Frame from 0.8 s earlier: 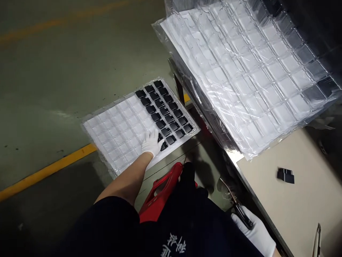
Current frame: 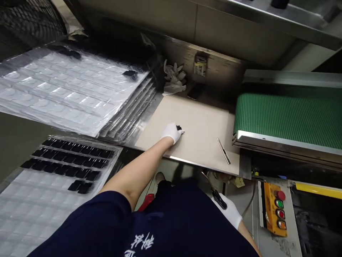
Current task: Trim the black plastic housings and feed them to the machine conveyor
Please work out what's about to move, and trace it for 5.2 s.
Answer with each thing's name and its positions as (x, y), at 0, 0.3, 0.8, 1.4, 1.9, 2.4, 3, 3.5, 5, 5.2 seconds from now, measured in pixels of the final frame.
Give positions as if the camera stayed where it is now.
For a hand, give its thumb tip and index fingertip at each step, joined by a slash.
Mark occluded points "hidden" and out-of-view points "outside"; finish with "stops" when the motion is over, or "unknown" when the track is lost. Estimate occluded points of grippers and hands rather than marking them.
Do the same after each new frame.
black plastic housing: (179, 128) (180, 147) (169, 175) (168, 179) (169, 176) (170, 176) (162, 174) (155, 169) (205, 191) (208, 197)
black air blow gun with metal nozzle: (217, 197) (230, 204) (227, 203) (215, 193) (213, 193) (212, 189) (208, 188) (205, 184) (238, 183) (233, 180)
left hand: (183, 128)/(178, 127) (189, 151)/(184, 148) (176, 174)/(176, 176) (173, 179)/(173, 175) (173, 176)/(172, 172) (173, 179)/(173, 171) (168, 172)/(167, 169) (162, 167)/(161, 165) (209, 197)/(213, 184) (210, 201)/(218, 189)
right hand: (213, 199)/(213, 204) (226, 208)/(229, 213) (226, 213)/(232, 216) (214, 203)/(220, 204) (212, 200)/(217, 201) (210, 195)/(214, 196) (207, 196)/(210, 197) (204, 193)/(208, 192) (234, 181)/(234, 178) (229, 179)/(229, 182)

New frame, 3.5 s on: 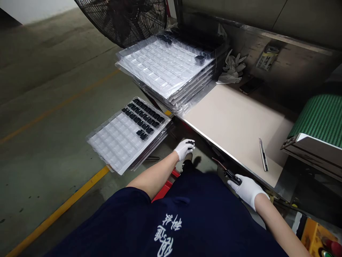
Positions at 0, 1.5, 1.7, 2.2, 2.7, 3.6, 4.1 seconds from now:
black plastic housing: (190, 143) (244, 170) (248, 175) (234, 153) (221, 112) (212, 93) (207, 82)
black air blow gun with metal nozzle: (231, 176) (267, 197) (261, 193) hidden hidden hidden hidden
left hand: (196, 144)/(195, 142) (247, 175)/(251, 168) (248, 177)/(258, 173) (234, 156)/(244, 151) (221, 112)/(232, 113) (213, 87)/(225, 93) (208, 74)/(221, 83)
right hand: (227, 183)/(231, 185) (263, 193)/(263, 191) (256, 188)/(254, 193) (236, 185)/(235, 187) (233, 135)/(227, 136) (216, 92)/(217, 102) (218, 90)/(214, 92)

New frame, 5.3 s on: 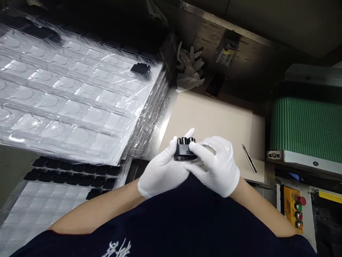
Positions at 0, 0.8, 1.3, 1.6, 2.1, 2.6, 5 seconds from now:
black plastic housing: (185, 149) (186, 159) (186, 153) (187, 153) (172, 125) (116, 47) (117, 59)
left hand: (177, 134)/(194, 132) (171, 142)/(202, 168) (176, 141)/(202, 162) (178, 139)/(200, 155) (163, 116)/(180, 108) (133, 52)/(113, 42) (212, 174)/(214, 157)
right hand: (185, 164)/(186, 149) (178, 167)/(185, 159) (182, 160)/(189, 160) (181, 155)/(188, 154) (184, 141)/(185, 125) (203, 150)/(201, 143) (235, 179)/(237, 182)

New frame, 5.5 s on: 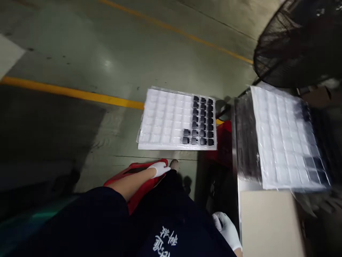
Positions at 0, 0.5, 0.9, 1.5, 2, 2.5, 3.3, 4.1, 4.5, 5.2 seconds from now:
stack of clear plastic trays with black housings: (178, 120) (178, 120) (178, 120) (174, 117) (174, 113) (173, 113) (176, 112) (181, 112) (183, 112) (185, 113)
left hand: (174, 166)/(173, 165) (150, 144)/(152, 146) (148, 142)/(150, 144) (148, 142)/(152, 145) (145, 143)/(152, 145) (135, 146)/(142, 143) (137, 143)/(141, 142) (147, 141)/(149, 137) (146, 139)/(148, 136) (148, 138)/(149, 137)
right hand: (214, 213)/(212, 221) (183, 159)/(186, 165) (144, 133)/(140, 131) (137, 138)/(139, 141) (142, 137)/(143, 136) (137, 135)/(139, 134) (139, 135)/(143, 131) (142, 136)/(147, 132) stops

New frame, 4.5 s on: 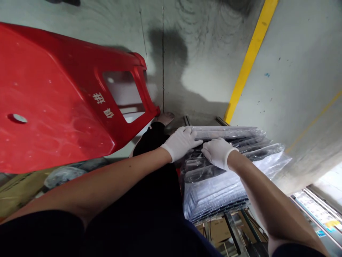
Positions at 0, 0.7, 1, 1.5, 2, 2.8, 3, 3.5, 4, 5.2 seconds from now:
black plastic housing: hidden hidden hidden hidden (169, 132) (214, 167) outside hidden hidden hidden
stack of clear plastic trays with black housings: (231, 186) (228, 187) (229, 187) (228, 186) (224, 179) (220, 179) (219, 182) stops
left hand: (194, 144)/(199, 144) (196, 148)/(197, 145) (197, 149)/(196, 146) (197, 145)/(195, 147) (175, 130)/(173, 129) (209, 172)/(202, 171) outside unknown
right hand: (202, 149)/(207, 153) (200, 155)/(205, 159) (201, 156)/(206, 160) (200, 156)/(205, 159) (195, 145)/(197, 144) (215, 172)/(213, 157) outside/(252, 203) unknown

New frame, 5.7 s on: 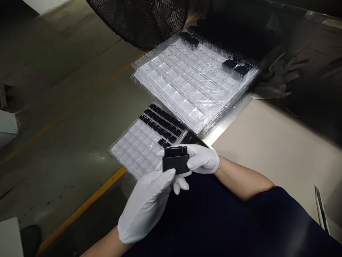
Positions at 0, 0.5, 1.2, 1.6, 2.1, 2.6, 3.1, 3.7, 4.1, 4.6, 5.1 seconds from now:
black plastic housing: (176, 160) (172, 160) (130, 164) (71, 176) (88, 198) (141, 195) (141, 186) (138, 188) (138, 188) hidden hidden
stack of clear plastic trays with black housings: (147, 141) (147, 141) (147, 141) (147, 141) (147, 141) (144, 141) (141, 135) (138, 134) (142, 136) stops
left hand: (175, 167)/(186, 185) (171, 167)/(183, 187) (128, 169)/(141, 189) (72, 180)/(83, 191) (81, 202)/(91, 201) (139, 195)/(142, 193) (140, 189)/(141, 183) (136, 190)/(137, 185) (136, 190)/(138, 185) (139, 175)/(140, 174) (142, 181)/(147, 176)
right hand: (186, 166)/(159, 157) (184, 167)/(154, 157) (134, 170)/(117, 169) (59, 180)/(62, 184) (90, 197)/(93, 191) (129, 177)/(135, 175) (135, 174)/(135, 169) (135, 175)/(137, 170) (134, 177)/(134, 171) (134, 177)/(135, 172) (135, 175)/(137, 170)

